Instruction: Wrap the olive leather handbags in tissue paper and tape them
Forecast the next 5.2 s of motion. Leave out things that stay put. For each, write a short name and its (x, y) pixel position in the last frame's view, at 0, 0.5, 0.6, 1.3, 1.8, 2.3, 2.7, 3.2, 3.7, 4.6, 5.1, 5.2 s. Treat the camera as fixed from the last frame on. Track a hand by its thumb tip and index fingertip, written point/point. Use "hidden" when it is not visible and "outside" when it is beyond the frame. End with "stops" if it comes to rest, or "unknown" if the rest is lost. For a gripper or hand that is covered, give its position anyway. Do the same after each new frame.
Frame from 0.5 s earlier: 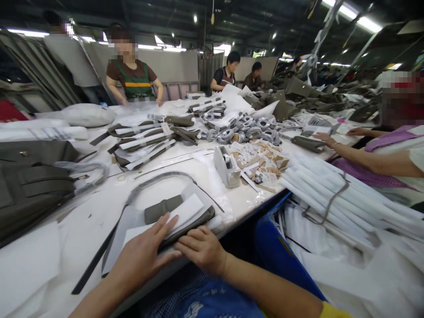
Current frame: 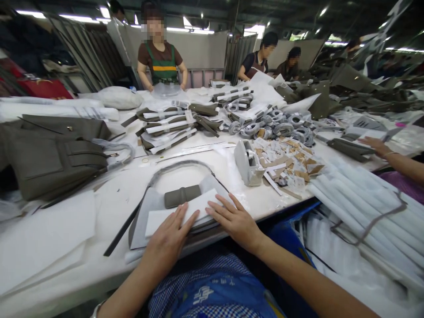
olive handbag with tissue and foam padding: (180, 210) (182, 210) (181, 209) (175, 212) (168, 212) (167, 207) (165, 205) (164, 201) (175, 207) (176, 214) stops
white foam tube: (176, 242) (184, 244) (184, 244) (188, 240) (186, 222) (184, 222) (181, 219) (179, 216) (187, 240) stops
left hand: (183, 230)/(198, 212) (183, 232)/(199, 214) (183, 232)/(199, 215) (183, 231)/(190, 214) (174, 229)/(175, 212) (174, 226)/(176, 208) (174, 224)/(172, 205) (171, 223)/(169, 205) (181, 226)/(190, 210) (179, 239)/(193, 223) stops
right hand: (219, 223)/(206, 214) (226, 229)/(217, 223) (226, 234)/(222, 224) (215, 237)/(212, 213) (227, 208)/(224, 199) (227, 196)/(222, 197) (213, 215)/(217, 196) (191, 222)/(191, 204) (210, 238)/(197, 230) (191, 183)/(192, 177) (180, 158)/(182, 152) (181, 166)/(181, 157)

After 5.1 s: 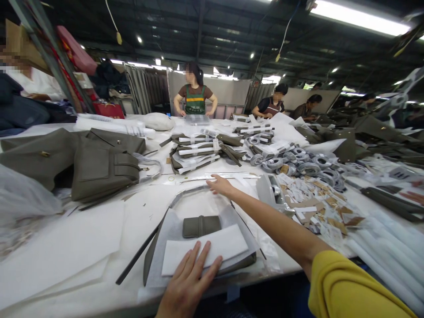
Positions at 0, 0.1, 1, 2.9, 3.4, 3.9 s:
narrow tissue paper strip: (231, 290) (231, 290) (231, 290) (212, 181) (236, 219) (238, 259)
left hand: (203, 275)/(221, 259) (203, 274)/(221, 259) (213, 265)/(218, 249) unknown
right hand: (207, 183)/(209, 177) (209, 191)/(209, 182) (228, 270)/(219, 242) (211, 180)/(208, 180) (232, 206)/(224, 205) (243, 256)/(229, 254)

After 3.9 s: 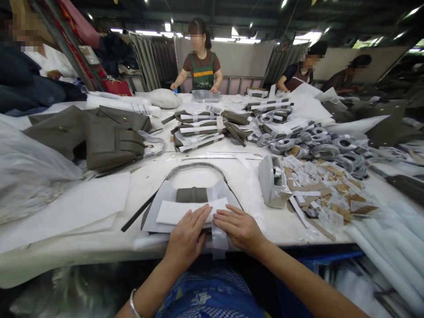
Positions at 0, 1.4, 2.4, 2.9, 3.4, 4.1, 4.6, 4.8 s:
narrow tissue paper strip: (219, 228) (221, 234) (221, 245) stops
left hand: (199, 230)/(211, 209) (203, 231)/(220, 219) (201, 233)/(222, 221) (202, 233)/(221, 219) (202, 232)/(220, 219) (209, 233)/(218, 217) (216, 230)/(219, 216) (214, 228)/(219, 216)
right hand: (225, 226)/(213, 223) (237, 242)/(231, 234) (230, 269)/(227, 271) (229, 235)/(218, 231) (233, 233)/(220, 222) (225, 237)/(219, 235) (225, 237)/(220, 236) (229, 247)/(222, 241)

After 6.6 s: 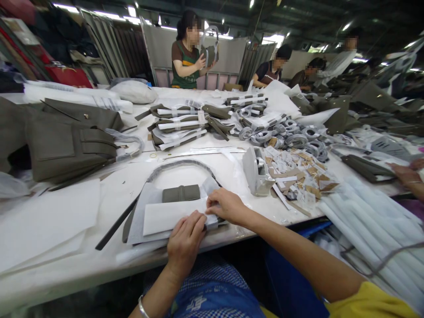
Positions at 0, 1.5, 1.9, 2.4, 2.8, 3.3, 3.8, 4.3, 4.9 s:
narrow tissue paper strip: (210, 217) (212, 214) (212, 214) (213, 213) (210, 213) (205, 211) (203, 210) (204, 210) (210, 214)
piece of clear tape: hidden (263, 166) (275, 189) (273, 197) (260, 217) (207, 213) (204, 214) (206, 215) (207, 212)
right hand: (207, 212)/(210, 209) (265, 159)/(264, 165) (283, 181)/(276, 186) (274, 193)/(271, 197) (265, 221)/(262, 220) (215, 228)/(216, 220) (211, 225)/(211, 217) (211, 222)/(213, 214) (203, 211)/(207, 203)

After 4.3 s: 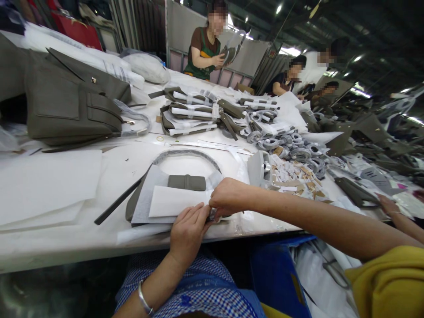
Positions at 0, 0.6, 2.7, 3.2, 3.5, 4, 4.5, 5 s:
olive handbag with tissue and foam padding: (182, 196) (180, 198) (188, 197) (187, 196) (194, 193) (196, 190) (196, 191) (180, 187)
white foam tube: (164, 229) (164, 229) (164, 229) (164, 229) (190, 216) (194, 209) (194, 209) (189, 200)
narrow tissue paper strip: (211, 203) (215, 208) (217, 206) (211, 199) (221, 196) (220, 195) (223, 198) (215, 181)
left hand: (213, 218)/(211, 206) (210, 218)/(211, 206) (210, 218)/(212, 207) (198, 226)/(211, 215) (166, 221)/(182, 202) (172, 207)/(182, 194) (170, 208)/(183, 197) (167, 210)/(172, 193)
right hand: (216, 216)/(218, 208) (208, 204)/(212, 196) (237, 172)/(235, 155) (213, 222)/(208, 204) (223, 214)/(214, 199) (221, 210)/(214, 195) (207, 227)/(209, 215) (205, 207)/(207, 199)

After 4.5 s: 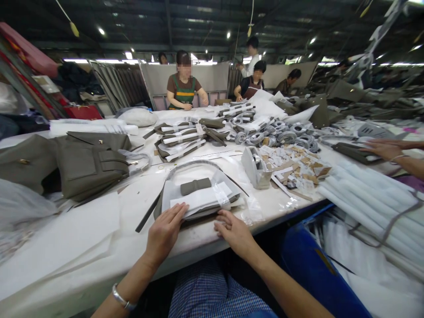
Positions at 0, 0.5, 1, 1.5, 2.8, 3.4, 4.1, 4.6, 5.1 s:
olive handbag with tissue and foam padding: (197, 198) (182, 198) (187, 200) (179, 194) (175, 192) (164, 179) (197, 198) (205, 200) (200, 199)
white foam tube: (201, 214) (194, 208) (200, 212) (189, 200) (185, 194) (168, 177) (204, 211) (206, 212) (208, 213)
narrow tissue paper strip: (222, 196) (210, 184) (215, 191) (201, 174) (197, 173) (179, 157) (222, 190) hidden hidden
narrow tissue paper strip: hidden hidden hidden hidden (207, 232) (207, 232) (190, 179) (181, 188) (177, 183)
left hand: (180, 219)/(188, 206) (177, 220)/(177, 204) (176, 228)/(184, 213) (173, 220)/(169, 204) (170, 223)/(163, 208) (157, 208)/(145, 191) (191, 225)/(201, 213) (203, 220)/(205, 217) (193, 228)/(202, 216)
right hand: (215, 225)/(215, 216) (209, 209)/(210, 202) (192, 222)/(194, 213) (207, 222)/(203, 208) (191, 213)/(189, 195) (186, 221)/(189, 199) (191, 181)/(190, 176) (178, 186)/(183, 183) (170, 174)/(172, 174)

